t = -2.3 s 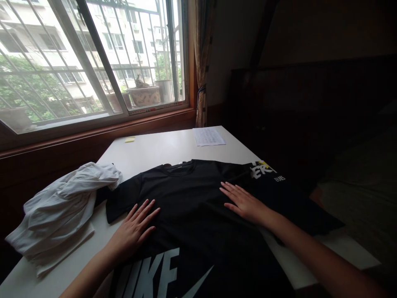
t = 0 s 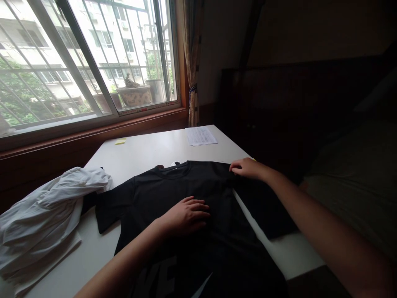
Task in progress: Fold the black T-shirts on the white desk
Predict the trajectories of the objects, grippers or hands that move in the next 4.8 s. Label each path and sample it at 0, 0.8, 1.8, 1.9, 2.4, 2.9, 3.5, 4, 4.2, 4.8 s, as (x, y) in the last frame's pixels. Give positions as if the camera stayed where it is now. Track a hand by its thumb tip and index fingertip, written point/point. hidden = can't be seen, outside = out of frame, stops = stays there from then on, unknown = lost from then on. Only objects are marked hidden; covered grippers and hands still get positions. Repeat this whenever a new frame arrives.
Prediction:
black Nike T-shirt: (185, 236) (184, 228) (185, 227) (185, 229) (185, 228) (186, 230) stops
left hand: (204, 224)/(211, 214) (141, 172)/(141, 172) (219, 192)/(224, 182) (223, 196)/(227, 184) (223, 204)/(229, 193) (225, 214)/(236, 205) (213, 196)/(215, 184) (205, 186)/(205, 175) (205, 186)/(205, 176) (195, 190)/(198, 182)
right hand: (234, 170)/(231, 172) (207, 157)/(207, 155) (223, 163)/(233, 169) (225, 169)/(232, 170) (231, 163)/(229, 157) (232, 161)/(229, 156) (230, 178)/(230, 176) (228, 200)/(225, 186) (236, 209)/(233, 195) (251, 215)/(239, 204)

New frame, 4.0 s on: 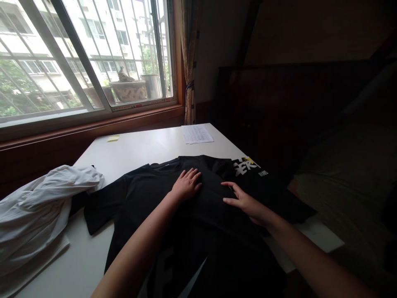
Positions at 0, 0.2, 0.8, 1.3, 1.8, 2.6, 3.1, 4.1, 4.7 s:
black Nike T-shirt: (184, 229) (185, 228) (185, 228) (176, 229) (173, 229) (173, 228) stops
left hand: (201, 185)/(201, 173) (201, 185)/(201, 174) (191, 189)/(194, 181) (134, 186)/(135, 175) unknown
right hand: (225, 199)/(221, 184) (232, 208)/(229, 194) (246, 214)/(235, 202) (194, 184)/(192, 173) (205, 183)/(204, 172) (180, 169)/(183, 160) (172, 166)/(177, 158) (179, 163)/(183, 155) (133, 229)/(124, 213)

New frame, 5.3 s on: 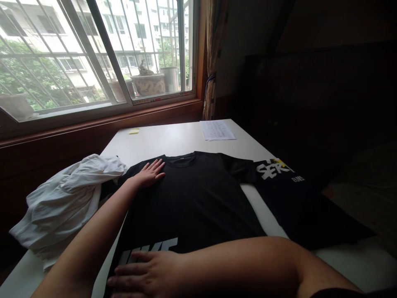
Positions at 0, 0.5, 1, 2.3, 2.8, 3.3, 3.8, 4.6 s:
left hand: (164, 174)/(164, 163) (164, 174)/(164, 163) (171, 173)/(174, 163) (211, 184)/(216, 174) (232, 200)/(240, 192) (231, 194)/(237, 184) (227, 190)/(233, 180) (209, 193)/(216, 183)
right hand: outside/(116, 297) (180, 260)/(164, 234) (215, 242)/(201, 212) (252, 244)/(246, 236) (262, 243)/(253, 223) (275, 292)/(262, 264) outside (260, 213)/(257, 206)

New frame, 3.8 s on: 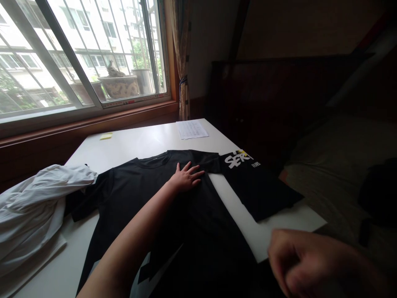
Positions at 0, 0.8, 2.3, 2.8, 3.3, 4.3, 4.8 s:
black Nike T-shirt: (166, 220) (171, 219) (167, 225) (169, 225) (168, 226) (173, 216) (171, 211)
left hand: (200, 182)/(205, 172) (184, 188)/(190, 178) (153, 203)/(159, 195) (164, 241)/(162, 243) (172, 247)/(175, 243) (173, 234)/(184, 213) (136, 190)/(141, 178)
right hand: (280, 279)/(280, 271) (227, 197)/(224, 191) (200, 214)/(187, 205) (183, 189)/(177, 178) (184, 188)/(177, 177) (183, 171)/(178, 162) unknown

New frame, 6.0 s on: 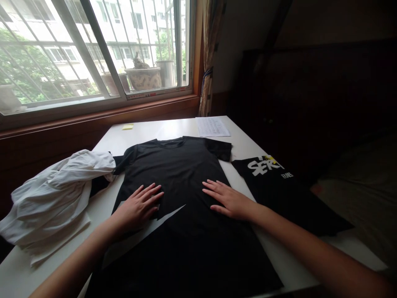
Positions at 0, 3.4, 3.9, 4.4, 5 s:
black Nike T-shirt: (179, 199) (178, 207) (178, 209) (178, 213) (178, 213)
right hand: (213, 209)/(202, 191) (287, 292)/(285, 294) (296, 291)/(277, 286) (252, 253)/(247, 253) (190, 252)/(175, 227)

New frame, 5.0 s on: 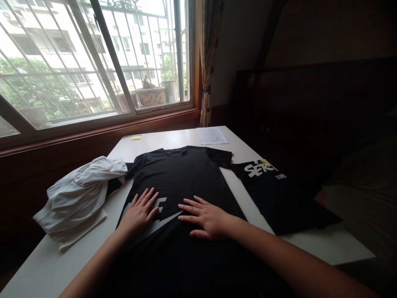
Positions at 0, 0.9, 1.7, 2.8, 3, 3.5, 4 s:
left hand: (158, 209)/(159, 194) (164, 181)/(160, 172) (160, 175)/(155, 168) (154, 177)/(149, 170) (154, 178)/(149, 170) (154, 181)/(151, 172) (148, 183)/(149, 176)
right hand: (192, 239)/(179, 219) (220, 281)/(197, 255) (200, 172)/(205, 164) unknown

